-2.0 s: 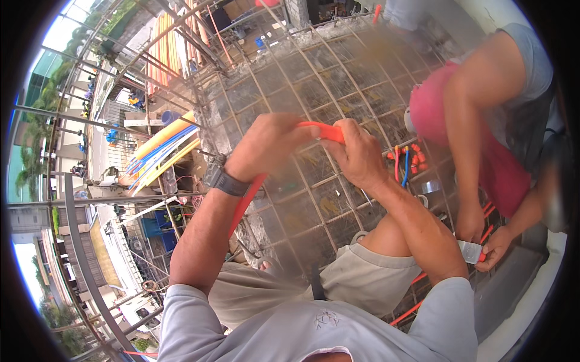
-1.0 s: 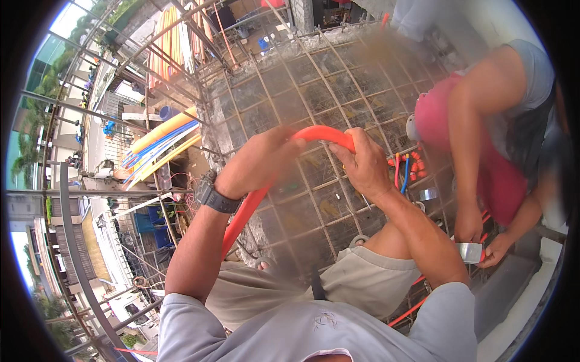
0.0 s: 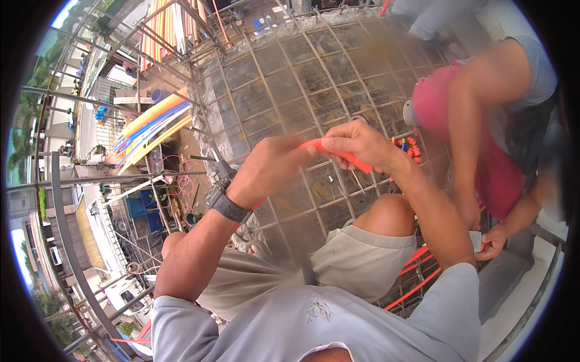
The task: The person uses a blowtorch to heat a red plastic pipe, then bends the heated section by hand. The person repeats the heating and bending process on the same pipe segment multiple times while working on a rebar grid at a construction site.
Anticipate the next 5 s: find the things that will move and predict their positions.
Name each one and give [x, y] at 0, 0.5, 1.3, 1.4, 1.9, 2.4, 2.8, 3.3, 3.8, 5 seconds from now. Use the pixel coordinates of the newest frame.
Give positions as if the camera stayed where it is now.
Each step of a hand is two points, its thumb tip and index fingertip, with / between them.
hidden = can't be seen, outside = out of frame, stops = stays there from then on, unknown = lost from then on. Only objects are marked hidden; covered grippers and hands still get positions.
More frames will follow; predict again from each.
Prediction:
red plastic pipe: [313, 145] [319, 145] [311, 144] [311, 143] [315, 152] [319, 153] [320, 154] [327, 143] [324, 140] [298, 145]
left hand: [315, 150]/[307, 150] [316, 147]/[308, 152] [318, 149]/[306, 152] [318, 149]/[306, 152] [310, 138]/[303, 158] [322, 157]/[302, 174] [328, 161]/[314, 155] [328, 151]/[317, 144] [325, 153]/[311, 146] [303, 153]/[293, 152]
right hand: [321, 144]/[323, 156] [323, 148]/[323, 156] [323, 146]/[321, 153] [325, 146]/[323, 154] [322, 161]/[327, 152] [315, 160]/[330, 153] [319, 162]/[324, 153] [332, 152]/[324, 148] [330, 150]/[321, 151] [311, 149]/[309, 152]

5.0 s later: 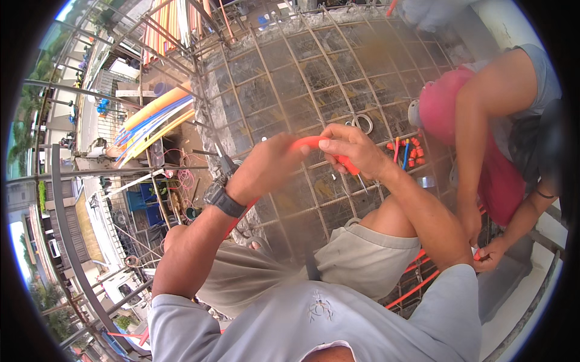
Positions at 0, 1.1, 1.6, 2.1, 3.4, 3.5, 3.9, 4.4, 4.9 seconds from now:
red plastic pipe: [304, 142] [313, 152] [325, 166] [150, 308] [295, 181] [298, 180] [299, 176] [305, 161] [317, 154]
left hand: [309, 151]/[298, 149] [300, 135]/[294, 135] [323, 134]/[315, 138] [331, 133]/[318, 137] [285, 199]/[287, 180] [287, 198]/[289, 179] [287, 195]/[286, 181] [297, 171]/[295, 174] [313, 161]/[303, 163]
right hand: [318, 147]/[315, 150] [321, 132]/[327, 144] [322, 132]/[331, 145] [318, 127]/[327, 146] [294, 155]/[320, 161] [299, 149]/[323, 160] [305, 138]/[318, 157] [332, 151]/[323, 152] [331, 160]/[325, 156]

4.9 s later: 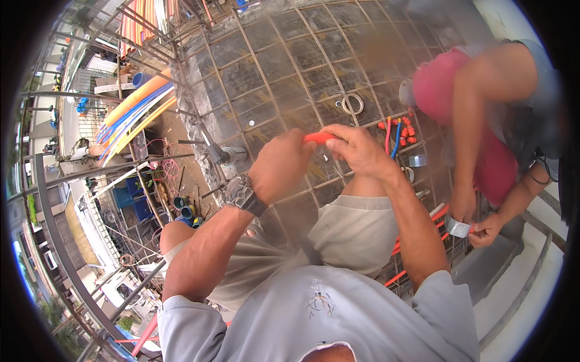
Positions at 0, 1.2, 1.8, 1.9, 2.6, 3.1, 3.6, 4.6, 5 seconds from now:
red plastic pipe: [313, 138] [161, 328] [307, 136] [305, 132] [263, 179] [280, 173] [313, 144] [323, 155] [265, 209]
left hand: [310, 145]/[299, 147] [307, 122]/[289, 124] [335, 141]/[289, 107] [330, 137]/[287, 107] [236, 224]/[235, 213] [256, 219]/[248, 205] [307, 163]/[297, 148] [321, 165]/[312, 153] [243, 251]/[237, 232]
right hand: [329, 143]/[321, 139] [290, 114]/[303, 136] [298, 124]/[306, 127] [296, 119]/[304, 127] [286, 126]/[307, 147] [317, 108]/[323, 137] [332, 140]/[323, 138] [322, 155]/[317, 154] [323, 162]/[312, 144]

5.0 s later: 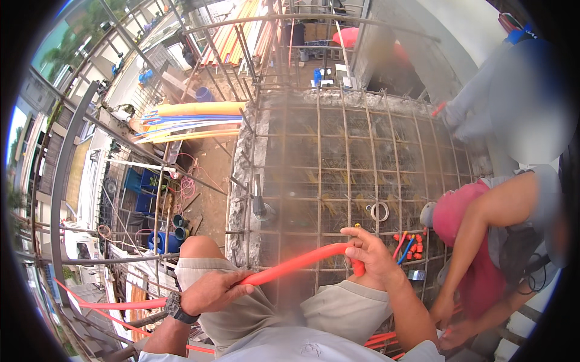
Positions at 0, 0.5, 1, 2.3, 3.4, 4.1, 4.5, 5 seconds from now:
red plastic pipe: [285, 267] [267, 228] [280, 246] [254, 247] [311, 206] [303, 227] [303, 224] [318, 218]
left hand: [253, 290]/[251, 274] [244, 252]/[240, 242] [261, 262]/[257, 251] [402, 353]/[436, 340] [291, 223]/[293, 204] [306, 98]/[292, 85] [321, 82]/[317, 72] [301, 239]/[307, 216]
right hand: [347, 249]/[342, 233] [309, 84]/[330, 55] [291, 50]/[314, 18] [330, 189]/[339, 202] [331, 177]/[337, 191] [326, 205]/[338, 210] [324, 201]/[332, 205] [328, 192]/[331, 201]

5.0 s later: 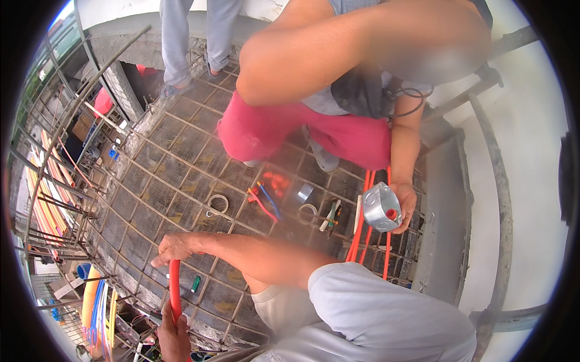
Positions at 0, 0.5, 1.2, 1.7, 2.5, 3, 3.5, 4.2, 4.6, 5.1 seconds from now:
red plastic pipe: [175, 288] [164, 291] [162, 287] [166, 284] [164, 283] [164, 281] [166, 285] [164, 289] [159, 287] [159, 287]
left hand: [185, 315]/[167, 298] [165, 315]/[169, 310] [163, 313]/[162, 309] [166, 312]/[163, 308] [167, 310]/[163, 307] [167, 308]/[164, 305] [169, 311]/[165, 305] [168, 308]/[167, 307] [164, 306]/[166, 305] [162, 311]/[166, 308]
right hand: [157, 266]/[170, 263] [159, 262]/[177, 262] [155, 249]/[175, 254] [159, 247]/[177, 254] [154, 237]/[178, 251] [151, 239]/[176, 242] [149, 238]/[178, 240] [150, 208]/[165, 214] [146, 205]/[157, 213] [170, 242]/[182, 248]

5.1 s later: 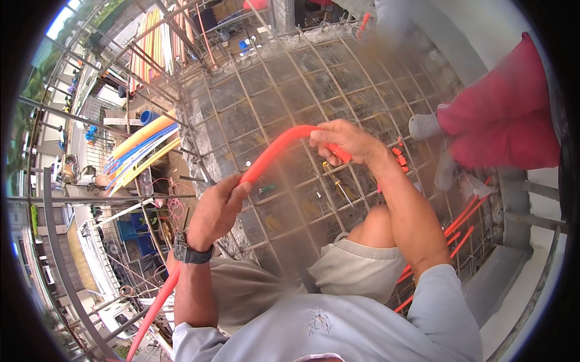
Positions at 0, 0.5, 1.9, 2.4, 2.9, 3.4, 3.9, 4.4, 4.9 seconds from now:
red plastic pipe: [263, 161] [265, 166] [295, 125] [289, 127] [304, 134] [301, 137] [289, 131] [281, 133] [262, 151]
left hand: [247, 184]/[246, 185] [250, 184]/[245, 190] [294, 123]/[290, 126] [283, 119]/[285, 125] [302, 141]/[301, 129] [300, 143]/[307, 133] [290, 136]/[286, 136] [276, 137]/[275, 137] [258, 156]/[259, 148]
right hand: [312, 133]/[314, 147] [306, 141]/[310, 158] [311, 128]/[301, 137] [313, 130]/[307, 137] [313, 133]/[311, 140] [314, 137]/[311, 144] [313, 133]/[313, 143] [326, 113]/[327, 126] [384, 228]/[380, 232]

